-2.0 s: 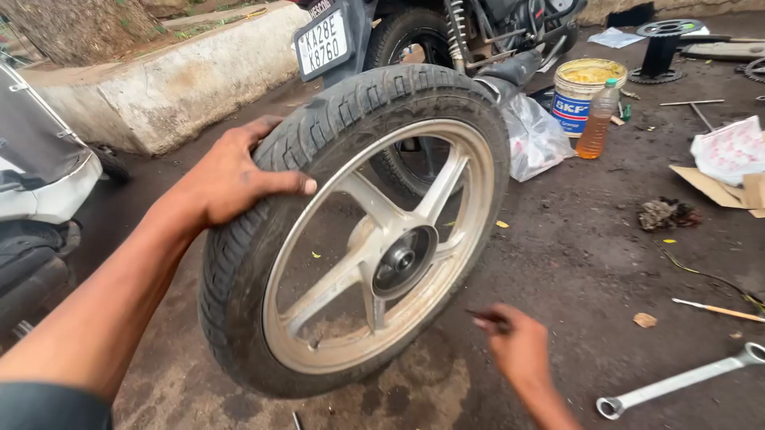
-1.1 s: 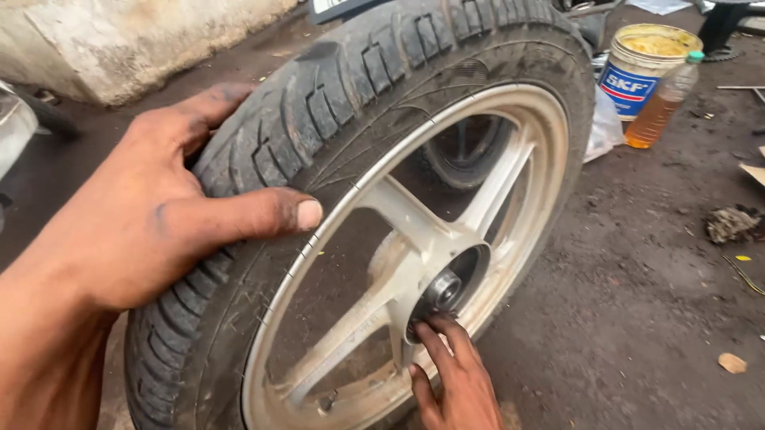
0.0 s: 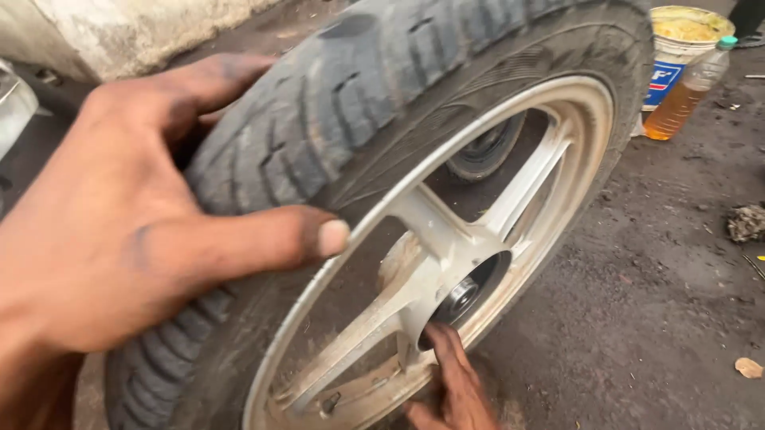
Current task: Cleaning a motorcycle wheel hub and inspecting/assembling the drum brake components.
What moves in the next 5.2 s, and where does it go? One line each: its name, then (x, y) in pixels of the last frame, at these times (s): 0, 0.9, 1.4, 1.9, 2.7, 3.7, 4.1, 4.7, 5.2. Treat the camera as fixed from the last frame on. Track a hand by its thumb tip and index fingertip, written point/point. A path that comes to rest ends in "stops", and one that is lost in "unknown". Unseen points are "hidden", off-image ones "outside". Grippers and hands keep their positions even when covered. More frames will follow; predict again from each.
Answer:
motorcycle wheel with silver spokes: (400, 239) (395, 256) (393, 268) (387, 282) (345, 297) (349, 281) (376, 286) (357, 314) (375, 297)
left hand: (321, 245)/(293, 82) (292, 242)/(286, 76) (316, 245)/(292, 79) (326, 257)/(274, 92) (297, 255)/(270, 83) (322, 251)/(289, 106) (330, 271)/(292, 124) (340, 282)/(284, 173) (333, 268)/(268, 77)
right hand: (416, 395)/(434, 321) (425, 399)/(444, 323) (440, 375)/(448, 316) (438, 406)/(450, 332) (471, 369)/(458, 309) (420, 389)/(429, 325) (410, 398)/(440, 333) (485, 355)/(478, 311) (439, 408)/(443, 359)

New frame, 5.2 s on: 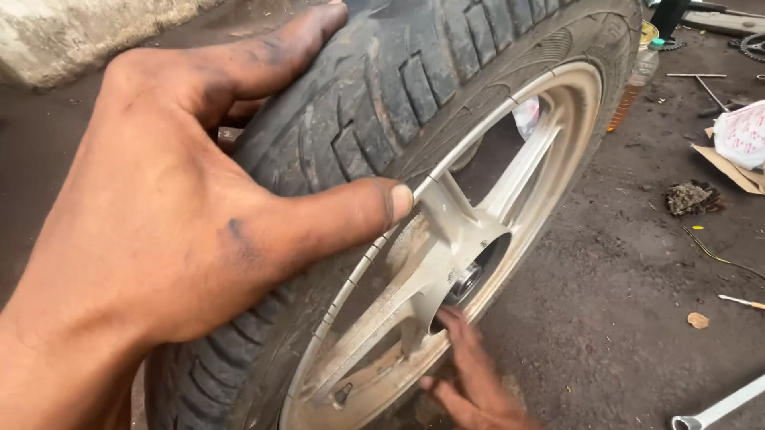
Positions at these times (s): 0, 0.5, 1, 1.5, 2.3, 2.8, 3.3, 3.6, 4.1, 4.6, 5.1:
motorcycle wheel with silver spokes: (418, 227) (479, 187) (554, 182) (665, 204) (681, 112) (669, 140) (660, 167) (610, 177) (619, 185) (570, 229) (603, 246)
left hand: (379, 202)/(308, 16) (426, 198)/(382, 22) (360, 385)/(310, 306) (615, 179)/outside (549, 257)/outside (527, 245)/outside (507, 226)/outside (475, 228)/outside (492, 226)/outside (474, 236)/outside (484, 248)/outside
right hand: (431, 373)/(432, 327) (457, 350)/(452, 298) (513, 303)/(525, 247) (480, 388)/(505, 312) (498, 365)/(513, 312) (497, 363)/(502, 306) (484, 384)/(501, 317) (479, 375)/(493, 309) (497, 360)/(505, 294) (495, 381)/(500, 303) (486, 391)/(499, 309)

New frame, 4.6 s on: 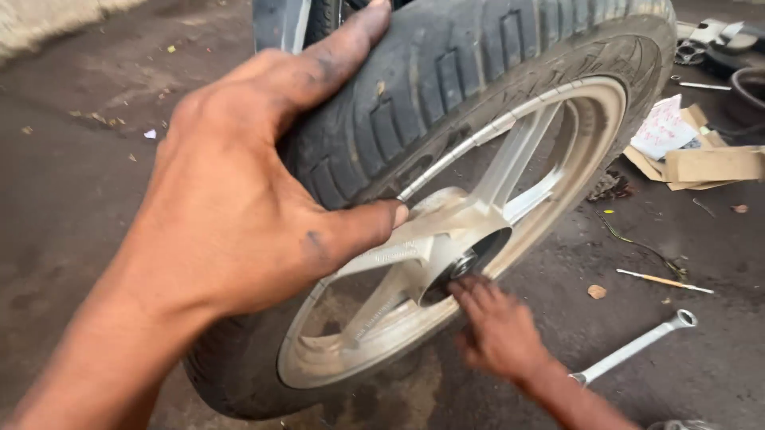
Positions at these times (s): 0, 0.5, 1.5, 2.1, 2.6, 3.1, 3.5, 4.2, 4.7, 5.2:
motorcycle wheel with silver spokes: (442, 209) (453, 218) (468, 211) (472, 230) (517, 222) (516, 192) (497, 225) (433, 230) (437, 238) (417, 237)
left hand: (389, 215)/(382, 20) (393, 222)/(397, 27) (410, 218)/(420, 4) (484, 206)/(484, 6) (580, 177)/(565, 1) unknown
right hand: (445, 348)/(451, 284) (437, 357)/(450, 290) (459, 329)/(469, 272) (485, 337)/(472, 280) (443, 346)/(474, 289) (490, 307)/(499, 253) (477, 334)/(448, 273) (398, 366)/(406, 285) (396, 376)/(423, 295) (404, 365)/(425, 294)

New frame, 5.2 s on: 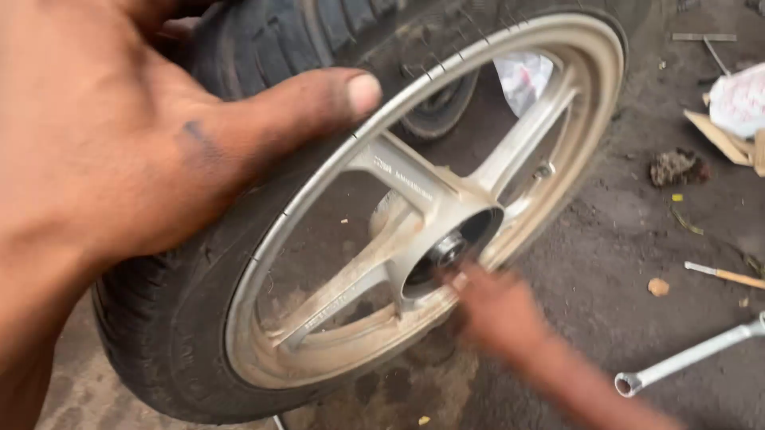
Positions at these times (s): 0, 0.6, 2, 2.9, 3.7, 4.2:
motorcycle wheel with silver spokes: (394, 197) (413, 209) (385, 220) (406, 229) stops
left hand: (377, 136)/(304, 17) (380, 118)/(310, 19) (367, 112)/(267, 57) (375, 118)/(311, 8) (385, 122)/(323, 9) (397, 84)/(309, 1)
right hand: (413, 343)/(440, 270) (427, 353)/(433, 273) (450, 338)/(454, 269) (425, 355)/(440, 281) (467, 321)/(454, 268) (417, 351)/(448, 275)

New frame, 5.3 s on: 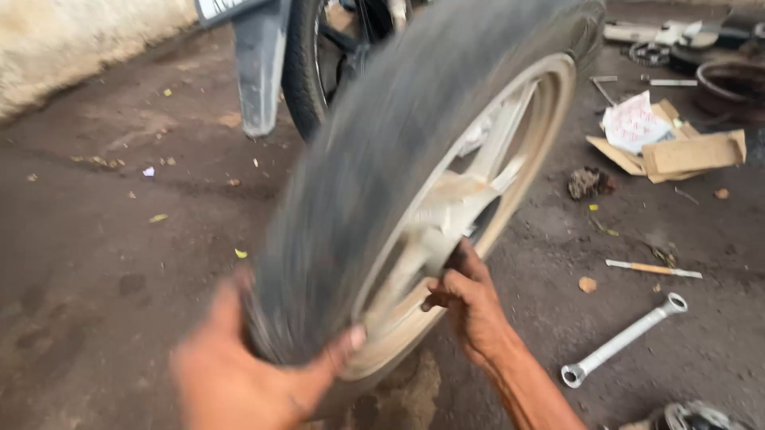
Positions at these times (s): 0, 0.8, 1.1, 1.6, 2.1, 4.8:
motorcycle wheel with silver spokes: (424, 191) (393, 234) (402, 233) (395, 237) (395, 240) (416, 201)
dirty cotton waste rag: (589, 183) (589, 183) (589, 183) (589, 183) (589, 183) (645, 219)
left hand: (355, 322)/(266, 255) (356, 227)/(278, 122) (362, 229)/(289, 109) (338, 232)/(234, 108) (332, 239)/(232, 117) (380, 131)/(273, 63)
right hand: (442, 281)/(437, 231) (413, 349)/(412, 285) (424, 358)/(425, 294) (424, 354)/(423, 291) (419, 360)/(423, 296) (665, 237)/(667, 214)

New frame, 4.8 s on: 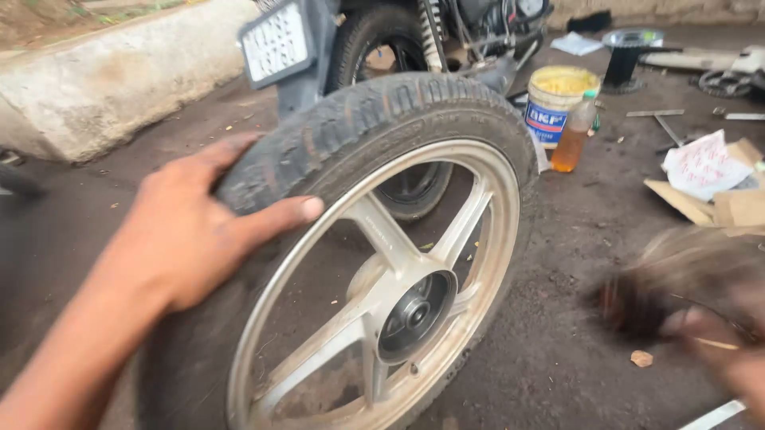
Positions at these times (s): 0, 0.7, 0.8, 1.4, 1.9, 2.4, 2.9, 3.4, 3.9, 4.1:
motorcycle wheel with silver spokes: (365, 275) (380, 280) (378, 278) (378, 288) (362, 282) (363, 285) (364, 283) (358, 283) (357, 287) (349, 278)
dirty cotton waste rag: (651, 293) (450, 318) (440, 320) (417, 344) (394, 343) (420, 348) (428, 339) (471, 321) (418, 315) (393, 313)
left hand: (320, 214)/(241, 150) (349, 225)/(287, 152) (349, 219)/(286, 158) (341, 241)/(292, 176) (316, 238)/(263, 184) (311, 231)/(263, 183) (303, 240)/(254, 182) (297, 241)/(259, 189) (319, 231)/(264, 168) (310, 229)/(257, 172)
right hand: (676, 315)/(679, 289) (454, 352)/(439, 311) (441, 364)/(438, 321) (403, 392)/(402, 344) (393, 380)/(404, 335) (384, 386)/(399, 328) (389, 387)/(394, 336) (476, 340)/(480, 319) (450, 321)/(451, 313) (405, 342)/(412, 298)

